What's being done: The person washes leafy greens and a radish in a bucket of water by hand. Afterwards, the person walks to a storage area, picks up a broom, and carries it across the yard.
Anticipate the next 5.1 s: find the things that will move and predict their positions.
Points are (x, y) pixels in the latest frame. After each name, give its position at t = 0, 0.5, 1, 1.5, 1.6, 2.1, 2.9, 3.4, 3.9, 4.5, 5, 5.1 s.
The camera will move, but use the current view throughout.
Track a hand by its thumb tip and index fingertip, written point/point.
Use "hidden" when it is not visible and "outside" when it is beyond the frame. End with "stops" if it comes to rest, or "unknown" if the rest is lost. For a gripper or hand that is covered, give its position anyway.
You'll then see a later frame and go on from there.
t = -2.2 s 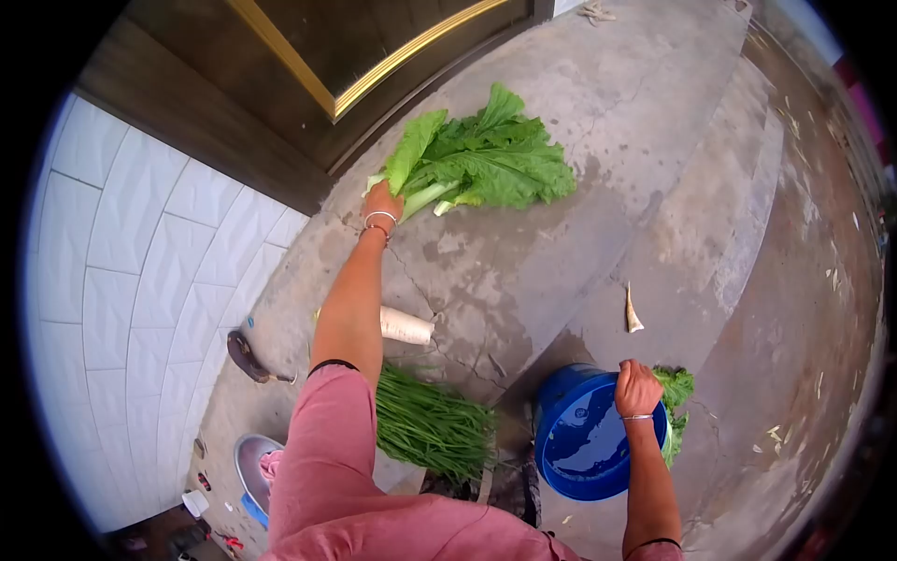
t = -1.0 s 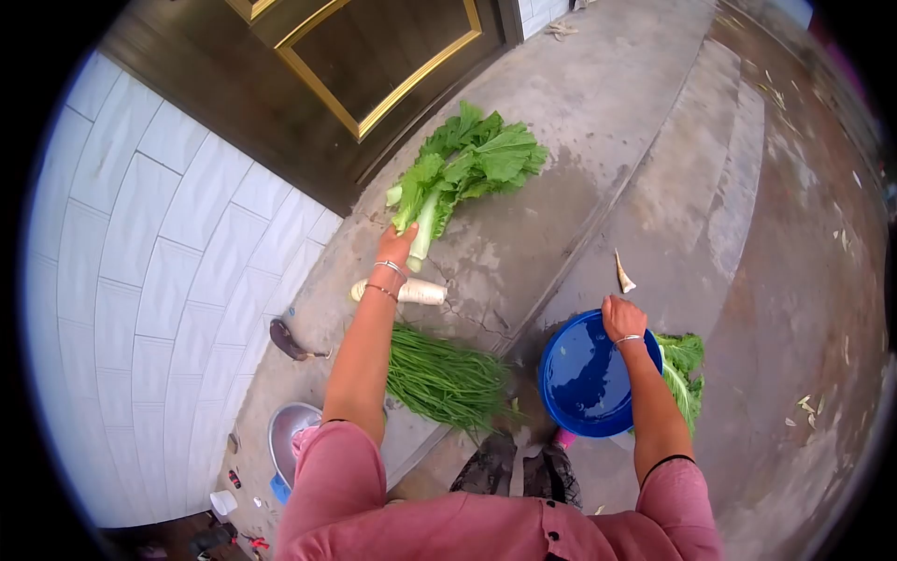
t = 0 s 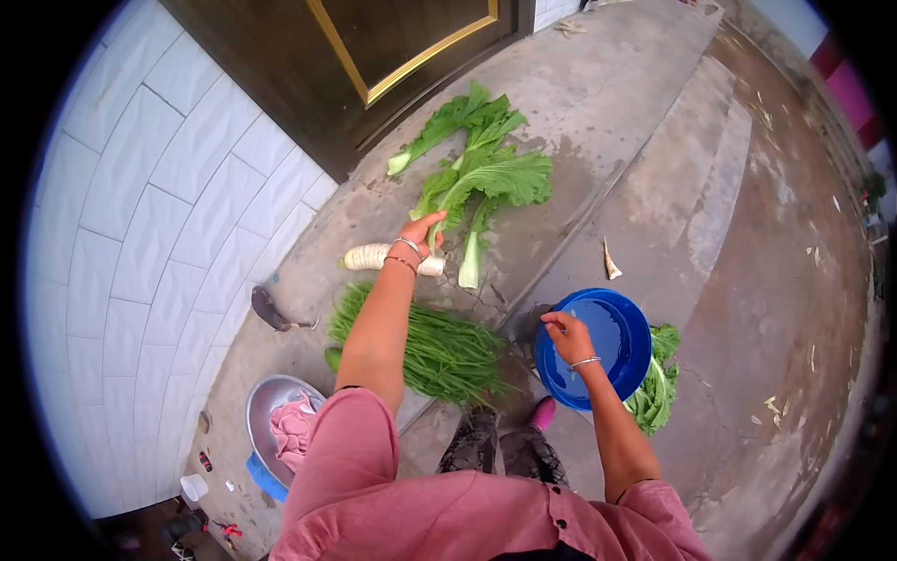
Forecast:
large green leaf with pale stalk: (484, 182) (465, 165) (629, 352) (583, 345) (581, 340) (581, 333) (579, 335) (594, 329) (583, 342) (594, 335) (659, 344) (664, 349)
left hand: (443, 213)/(440, 215) (439, 209)/(450, 208) (633, 441)/(641, 419) (597, 376)/(587, 365) (585, 361)/(573, 336) (575, 352)/(566, 344) (576, 355)/(571, 330) (589, 346)/(595, 319) (578, 343)/(583, 320) (591, 355)/(593, 315) (667, 384)/(666, 354) (677, 388)/(674, 358)
right hand: (549, 326)/(546, 318) (579, 347)/(575, 339) (621, 484)/(643, 442) (625, 372)/(624, 366) (617, 357)/(616, 355) (601, 346)/(608, 344) (592, 351)/(600, 354) (626, 332)/(632, 326) (608, 346)/(609, 351) (628, 336)/(634, 325) (722, 373)/(725, 342) (726, 378)/(731, 347)

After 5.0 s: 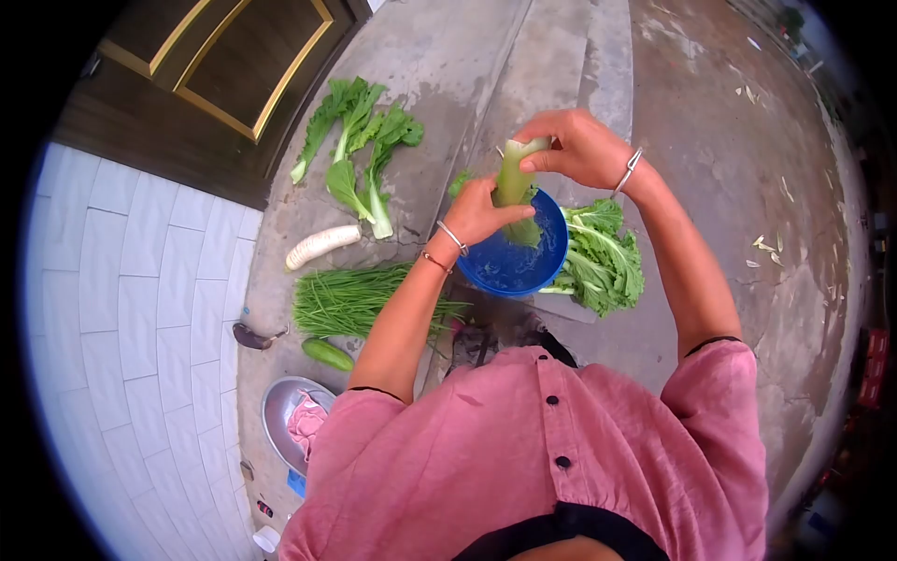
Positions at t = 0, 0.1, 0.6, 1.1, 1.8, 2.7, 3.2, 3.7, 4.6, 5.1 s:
large green leaf with pale stalk: (514, 189) (515, 188) (509, 165) (555, 126) (653, 213) (601, 243) (603, 261) stops
pair of green leaves, large and small: (376, 168) (376, 168) (376, 168) (376, 168) (376, 168) (376, 168) (368, 173) (374, 172) (496, 240) (509, 228)
left hand: (528, 214)/(520, 192) (534, 212)/(525, 191) (560, 183)/(546, 173) (641, 174)/(634, 156) (602, 221)/(595, 193) (469, 247)/(462, 236) (378, 212)/(359, 216) (377, 210)/(366, 211) (496, 296)/(497, 285) (503, 241)/(510, 251)
right hand: (529, 164)/(523, 140) (536, 166)/(530, 141) (549, 191)/(555, 137) (611, 170)/(622, 126) (696, 216)/(700, 182) (564, 214)/(560, 199) (468, 276)/(466, 259) (466, 275)/(469, 265) (514, 315)/(500, 292) (519, 241)/(519, 235)

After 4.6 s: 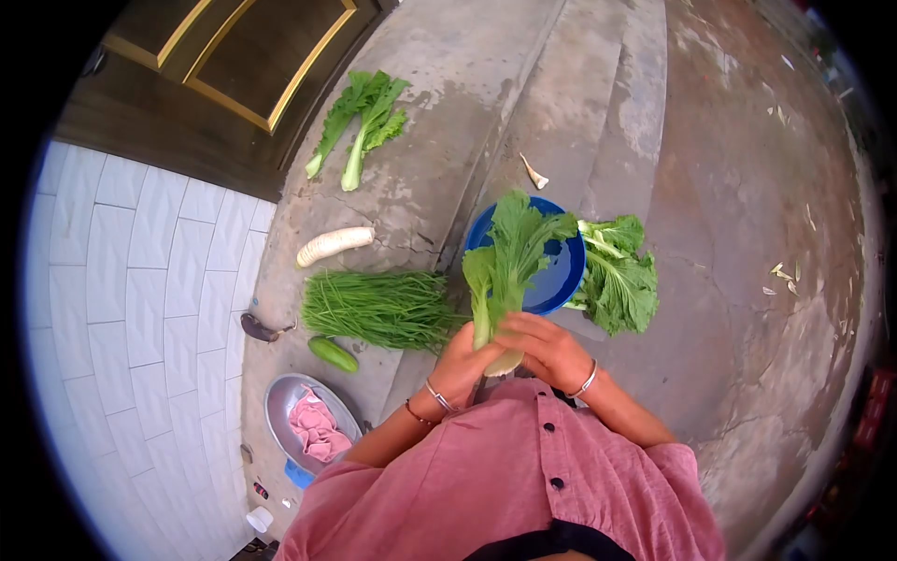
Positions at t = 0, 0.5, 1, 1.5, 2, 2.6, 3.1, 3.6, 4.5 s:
pair of green leaves, large and small: (507, 273) (525, 245) (521, 244) (526, 244) (523, 236) (540, 229) (544, 247) (554, 262) (630, 254)
left hand: (500, 338)/(503, 324) (517, 263)/(524, 272) (514, 276)/(512, 279) (506, 251)/(499, 238) (509, 256)/(507, 247) (511, 227)/(522, 220) (519, 219)/(513, 214) (527, 215)/(523, 211) (629, 240)/(630, 215)
right hand: (517, 358)/(505, 336) (533, 266)/(534, 258) (528, 249)/(532, 249) (539, 251)/(541, 245) (530, 246)/(534, 245) (541, 223)/(550, 222) (564, 240)/(550, 217) (564, 254)/(547, 223) (659, 253)/(665, 211)

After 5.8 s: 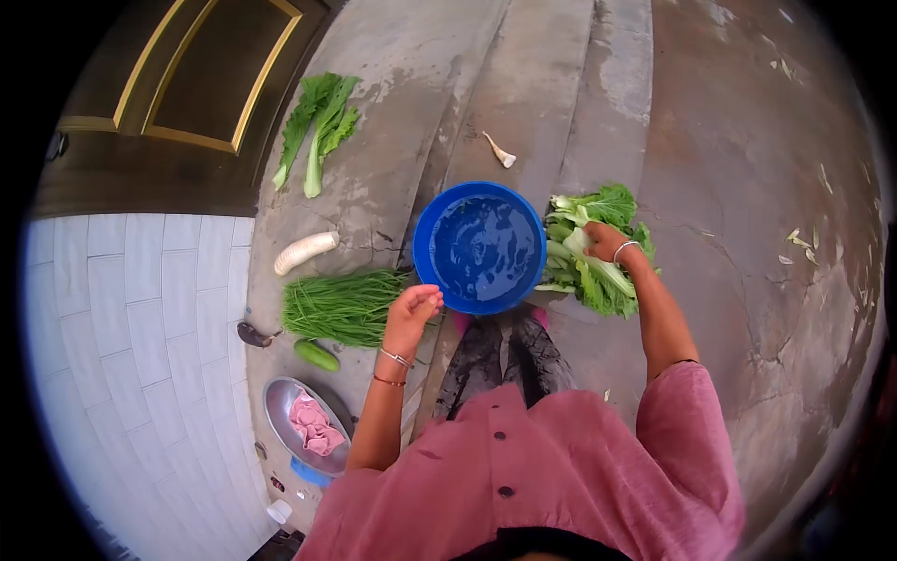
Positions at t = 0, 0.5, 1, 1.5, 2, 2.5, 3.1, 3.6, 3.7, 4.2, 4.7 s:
pair of green leaves, large and small: (596, 259) (606, 243) (607, 249) (614, 246) stops
long green leaf with pale stalk: (296, 129) (296, 129) (296, 129) (296, 129) (296, 129) (295, 124) (325, 100) (347, 130) (341, 132) (353, 221) (452, 271)
green leaf with thick pale stalk: (322, 133) (322, 133) (322, 133) (322, 133) (322, 133) (322, 133) (339, 108) (354, 154) stops
small frilly green leaf: (339, 132) (339, 132) (339, 132) (339, 132) (339, 132) (339, 132) (352, 120) (369, 150) stops
left hand: (434, 298)/(437, 290) (451, 278)/(450, 269) (463, 281)/(465, 277) (463, 284)/(465, 280) (333, 201)/(320, 191) (298, 150)/(269, 156) (332, 132)/(320, 134) (344, 169)/(329, 167) (335, 179)/(324, 178) (363, 276)/(348, 253) (438, 330)/(422, 319)
right hand: (585, 250)/(585, 231) (551, 228)/(545, 223) (560, 235)/(557, 221) (534, 187)/(533, 180) (438, 175)/(444, 177) (439, 176)/(441, 176) (439, 176)/(441, 175) (441, 176)/(445, 177) (440, 176)/(445, 177) (428, 200)/(426, 176) (484, 291)/(460, 261)

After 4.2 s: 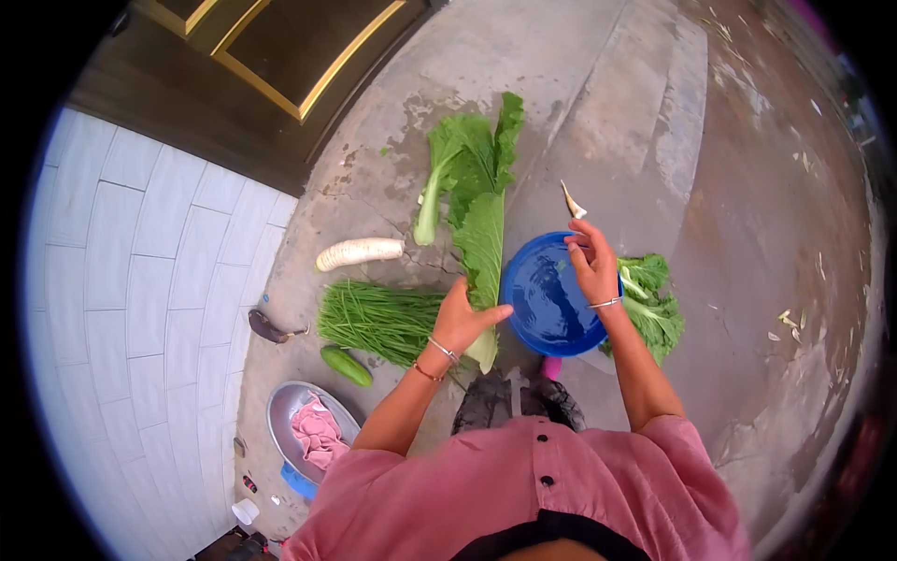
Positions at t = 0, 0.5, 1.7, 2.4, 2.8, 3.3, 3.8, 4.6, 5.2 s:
long green leaf with pale stalk: (485, 245) (546, 312) (553, 288) (550, 290) (562, 300) (550, 288) (561, 290) (592, 253) (614, 225)
left hand: (507, 309)/(482, 279) (547, 369)/(525, 356) (534, 292)/(539, 294) (542, 309)/(550, 285) (561, 315)/(565, 288) (545, 321)/(546, 303) (566, 317)/(563, 285) (662, 321)/(662, 290) (756, 353)/(761, 330)
right hand: (573, 249)/(576, 226) (577, 337)/(562, 306) (549, 314)/(546, 302) (553, 307)/(553, 304) (585, 314)/(588, 302) (570, 311)/(579, 297) (583, 297)/(584, 284) (662, 312)/(670, 271) (659, 323)/(678, 295)

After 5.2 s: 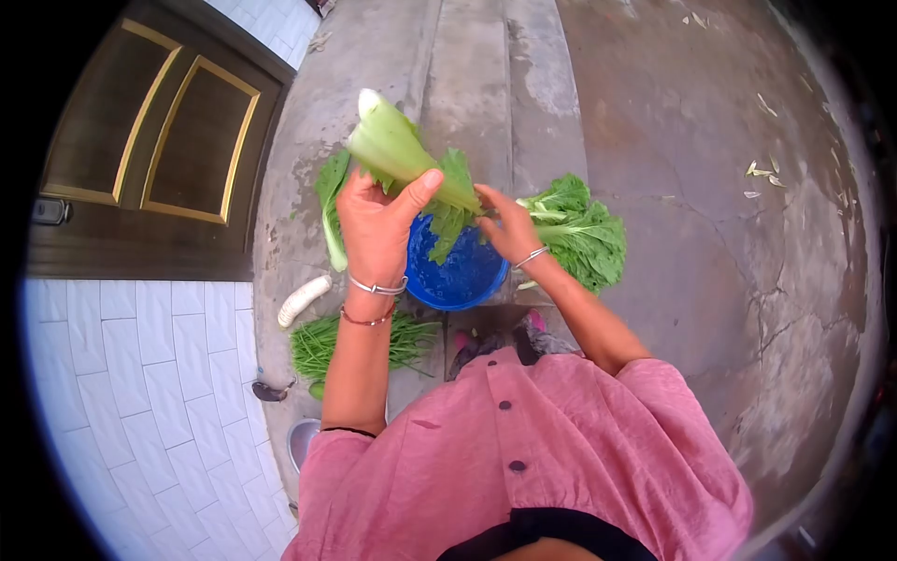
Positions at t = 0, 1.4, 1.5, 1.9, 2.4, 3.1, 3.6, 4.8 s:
long green leaf with pale stalk: (418, 171) (571, 239) (564, 234) (575, 235) stops
green leaf with thick pale stalk: (331, 208) (331, 208) (331, 208) (330, 203) (324, 199) (403, 262) (434, 257) (447, 245)
left hand: (436, 174)/(418, 155) (441, 257)/(448, 252) (400, 249)/(404, 244) (341, 244)/(327, 246) (325, 239)/(315, 236) (372, 305)/(398, 296) (432, 268)/(448, 265) (433, 262)/(422, 236)
right hand: (481, 222)/(482, 188) (570, 254)/(569, 236) (547, 241)/(544, 225) (457, 273)/(448, 270) (457, 274)/(452, 271) (466, 261)/(456, 249) (442, 278)/(443, 266) (444, 232)/(446, 230)

